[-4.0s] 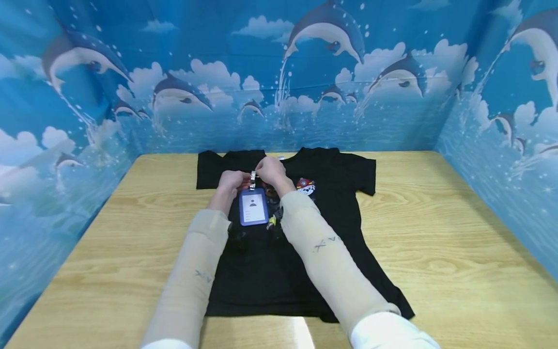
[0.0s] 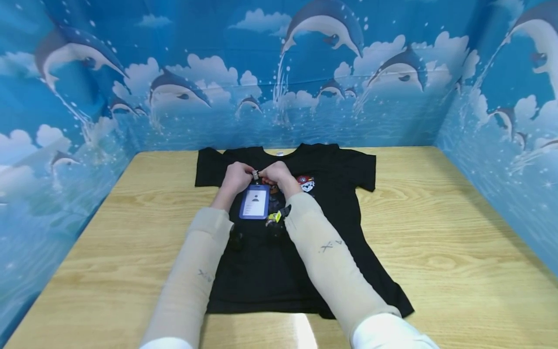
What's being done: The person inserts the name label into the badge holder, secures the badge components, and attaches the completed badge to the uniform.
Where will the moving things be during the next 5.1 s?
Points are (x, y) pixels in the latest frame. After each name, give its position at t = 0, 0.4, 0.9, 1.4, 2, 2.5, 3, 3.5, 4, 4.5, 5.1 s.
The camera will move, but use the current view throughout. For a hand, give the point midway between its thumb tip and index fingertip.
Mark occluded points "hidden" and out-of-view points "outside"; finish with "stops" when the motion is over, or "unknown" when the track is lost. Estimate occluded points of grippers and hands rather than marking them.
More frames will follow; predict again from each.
black T-shirt with cartoon print: (280, 243) (280, 244) (280, 244) (280, 243) (280, 243) (281, 243) (286, 240) (288, 240) stops
left hand: (251, 173) (252, 175) (253, 177) (254, 177) (254, 175) (251, 172) (237, 170) (233, 176) (233, 183) (231, 183) (229, 184)
right hand: (258, 175) (259, 176) (259, 175) (261, 176) (261, 175) (262, 172) (284, 157) (312, 158) (330, 176) (333, 178) (336, 177)

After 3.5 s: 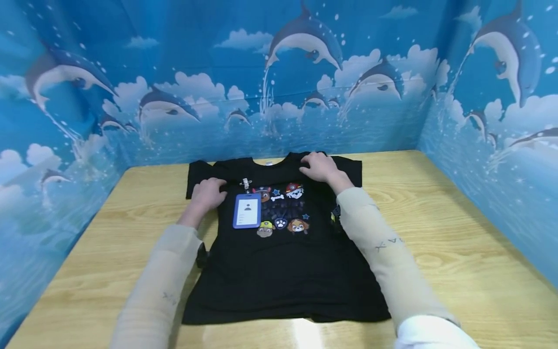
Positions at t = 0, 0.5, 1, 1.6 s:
right hand: (299, 166) (318, 182) (321, 183) (323, 183)

